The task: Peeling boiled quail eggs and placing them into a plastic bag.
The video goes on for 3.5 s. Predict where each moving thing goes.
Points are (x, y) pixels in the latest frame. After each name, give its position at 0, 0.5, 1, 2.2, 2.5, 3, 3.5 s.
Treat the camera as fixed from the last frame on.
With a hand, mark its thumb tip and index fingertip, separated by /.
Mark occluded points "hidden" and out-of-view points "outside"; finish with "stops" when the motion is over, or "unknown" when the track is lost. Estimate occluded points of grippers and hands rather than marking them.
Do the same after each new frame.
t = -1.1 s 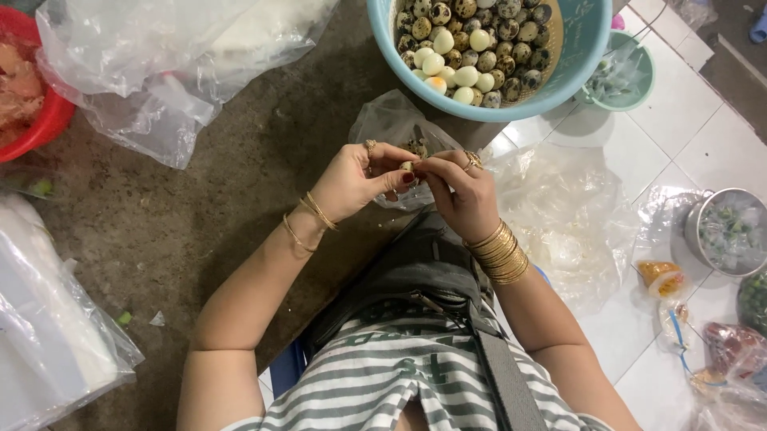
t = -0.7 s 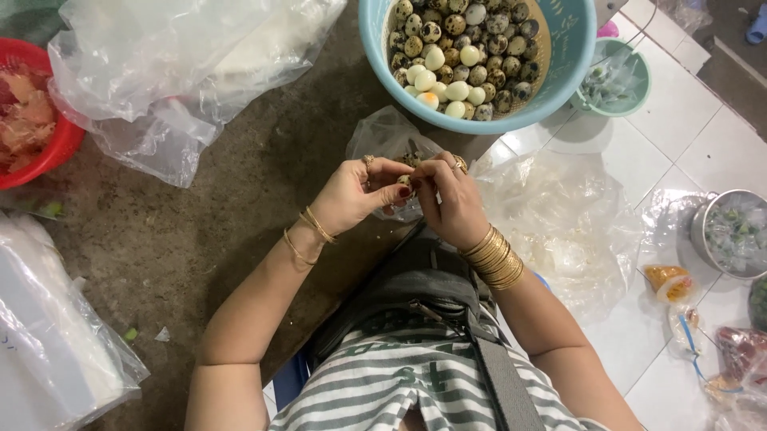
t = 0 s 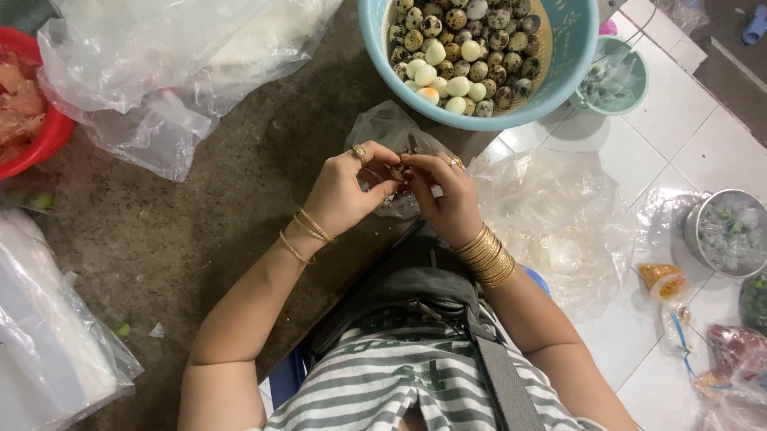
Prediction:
quail egg: (399, 174) (404, 176) (398, 169) (397, 165) (398, 166) (387, 152) (396, 159)
left hand: (400, 184)/(400, 163) (406, 189)/(404, 163) (406, 181)/(391, 167) (394, 161)/(388, 150) (395, 159)/(393, 150) (379, 150)/(385, 140) (395, 158)/(393, 142)
right hand: (410, 170)/(403, 160) (428, 152)/(420, 154) (408, 166)/(398, 154) (399, 172)/(398, 151) (418, 160)/(403, 151) (414, 153)/(403, 143) (414, 157)/(407, 151)

